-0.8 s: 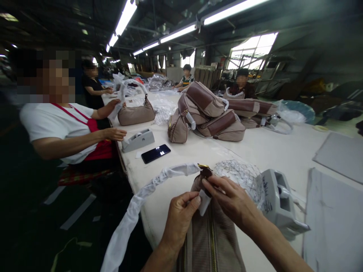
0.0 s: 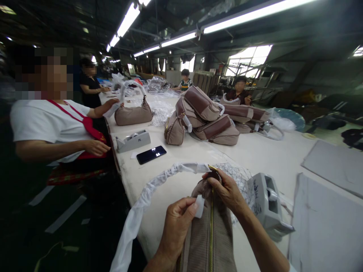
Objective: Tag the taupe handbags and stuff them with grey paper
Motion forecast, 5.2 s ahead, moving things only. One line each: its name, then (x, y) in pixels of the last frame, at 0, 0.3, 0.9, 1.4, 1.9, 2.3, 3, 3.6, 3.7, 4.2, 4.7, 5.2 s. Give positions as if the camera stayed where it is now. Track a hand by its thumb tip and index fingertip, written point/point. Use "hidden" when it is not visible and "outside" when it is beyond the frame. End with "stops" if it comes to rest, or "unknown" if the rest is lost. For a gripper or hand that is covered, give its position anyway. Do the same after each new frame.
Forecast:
taupe handbag with wrapped strap: (207, 230) (207, 231) (201, 228) (202, 229) (203, 231) (212, 250) (225, 253) (227, 250) (229, 249) (235, 251) (237, 259) (232, 258)
small white paper sleeve: (199, 206) (198, 207) (194, 203) (192, 200) (195, 199) (214, 206) (217, 203) (214, 200) (215, 201) (217, 205) (219, 208) (222, 208)
left hand: (198, 204)/(202, 201) (197, 206)/(200, 205) (195, 199)/(198, 199) (191, 197)/(193, 195) (195, 195)/(197, 195) (214, 201)/(216, 202) (224, 203)/(222, 198) (221, 203)/(221, 204) (220, 202)/(221, 206) (217, 204)/(220, 207) (219, 210)/(222, 211) (228, 211)/(224, 212)
right hand: (209, 178)/(205, 176) (211, 178)/(207, 176) (214, 187)/(205, 181) (209, 183)/(201, 183) (213, 185)/(204, 185) (223, 214)/(218, 194) (235, 199)/(227, 200) (227, 197)/(223, 202) (228, 199)/(223, 202) (234, 201)/(225, 202) (239, 213)/(232, 210) (236, 215)/(230, 212)

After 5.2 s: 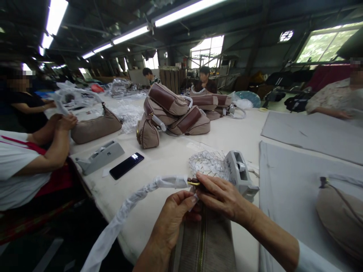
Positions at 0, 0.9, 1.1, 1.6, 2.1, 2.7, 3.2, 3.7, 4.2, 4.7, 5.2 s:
taupe handbag with wrapped strap: (205, 238) (212, 227) (213, 229) (212, 229) (193, 236) (196, 234) (198, 234) (214, 243) (224, 256) (225, 263) (220, 257)
small white paper sleeve: (193, 196) (202, 197) (201, 198) (202, 203) (206, 206) hidden hidden (215, 216) (221, 225) (216, 235) (208, 227)
left hand: (198, 197)/(197, 198) (202, 198)/(200, 208) (202, 199)/(201, 207) (202, 204)/(203, 206) (208, 208)/(214, 210) (216, 210)/(222, 211) (213, 209)/(220, 208) (219, 212)/(222, 211) (223, 218)/(223, 235) (218, 225)/(214, 226) (210, 222)/(209, 229)
right hand: (205, 197)/(201, 197) (253, 180)/(254, 182) (259, 183)/(262, 188) (251, 202)/(259, 212) (206, 199)/(222, 208) (216, 201)/(225, 210) (219, 207)/(227, 214) (232, 221)/(228, 214) (230, 227)/(222, 218) (219, 222)/(219, 219) (215, 217)/(213, 213)

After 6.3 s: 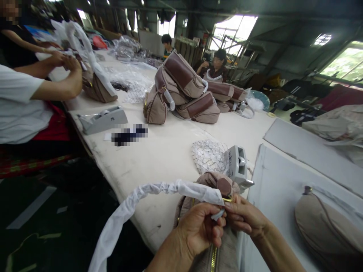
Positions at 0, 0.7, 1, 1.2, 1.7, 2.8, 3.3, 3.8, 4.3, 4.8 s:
taupe handbag with wrapped strap: (211, 230) (207, 217) (202, 223) (232, 234) (216, 207) (212, 214) (204, 217) stops
small white paper sleeve: (218, 215) (230, 190) stops
small white paper sleeve: hidden hidden hidden hidden hidden (218, 184) (199, 178) (205, 181) (215, 184) (217, 180)
left hand: (218, 211)/(224, 215) (207, 221)/(203, 188) (221, 255)/(226, 218) (246, 220)/(248, 205) (221, 203)/(222, 199) (222, 185)/(217, 187) (199, 175)/(194, 179) (206, 178)/(201, 183) (218, 181)/(216, 183) (221, 183)/(216, 182)
right hand: (224, 204)/(224, 215) (213, 229)/(200, 216) unknown

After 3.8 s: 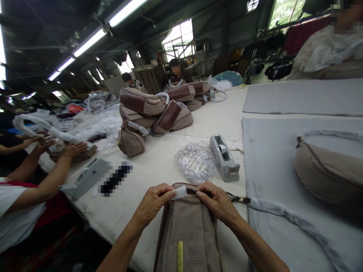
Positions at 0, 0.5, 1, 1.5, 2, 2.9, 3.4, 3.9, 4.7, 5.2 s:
taupe handbag with wrapped strap: (189, 233) (187, 234) (187, 234) (187, 233) (187, 234) (193, 235) (189, 239) (190, 226) (187, 223) (187, 226)
small white paper sleeve: (179, 193) (192, 190) (192, 186) (190, 185) (190, 188) (192, 194) (192, 195) (189, 195) (187, 194) (186, 197)
left hand: (177, 192)/(177, 197) (190, 187)/(192, 189) (195, 187)/(193, 188) (193, 189)/(193, 191) (189, 191)/(192, 190) (190, 194)/(197, 193) (195, 197)/(193, 200) (189, 196)/(189, 199) (189, 196)/(187, 200) (186, 197)/(186, 200)
right hand: (199, 193)/(196, 195) (202, 186)/(198, 179) (196, 186)/(199, 193) (196, 189)/(197, 193) (196, 190)/(194, 191) (197, 194)/(198, 198) (195, 197)/(198, 199) (211, 179)/(207, 176) (237, 163)/(239, 166) (231, 179)/(236, 182)

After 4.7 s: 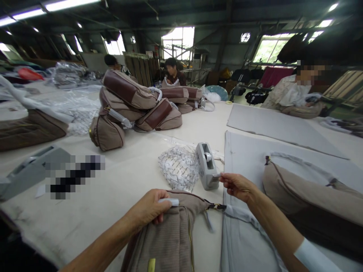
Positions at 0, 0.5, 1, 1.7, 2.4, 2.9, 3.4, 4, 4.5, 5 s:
taupe handbag with wrapped strap: (167, 236) (165, 242) (162, 241) (162, 234) (162, 238) (166, 259) (160, 267) (158, 264) (158, 262) outside
small white paper sleeve: (170, 202) (169, 206) (173, 206) (173, 208) (173, 209) (167, 207) (167, 214) (155, 222) (154, 224) (161, 216)
left hand: (172, 205)/(169, 209) (170, 205)/(169, 209) (169, 212)/(174, 208) (168, 215)/(173, 211) (168, 213)/(171, 218) (167, 209)/(163, 212) (169, 214)/(160, 221) (160, 215)/(159, 221) (158, 211)/(159, 225) (163, 209)/(161, 226)
right hand: (221, 173)/(222, 177) (213, 188)/(218, 191) (177, 200)/(181, 200) (178, 209)/(180, 209) (176, 211)/(177, 209) (169, 215)/(177, 202) (167, 221)/(173, 207) (168, 219)/(161, 206) (162, 216)/(164, 217) (176, 213)/(168, 189)

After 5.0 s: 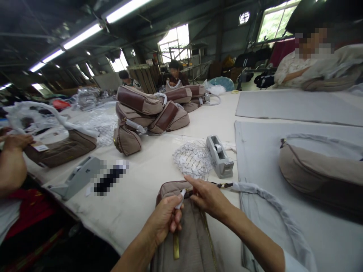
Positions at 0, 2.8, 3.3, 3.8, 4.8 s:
taupe handbag with wrapped strap: (186, 230) (167, 98) stops
taupe handbag with wrapped strap: (323, 178) (323, 178) (338, 183) (265, 201) (175, 223)
right hand: (194, 196)/(183, 177) outside outside outside/(360, 271) (195, 161)/(195, 164)

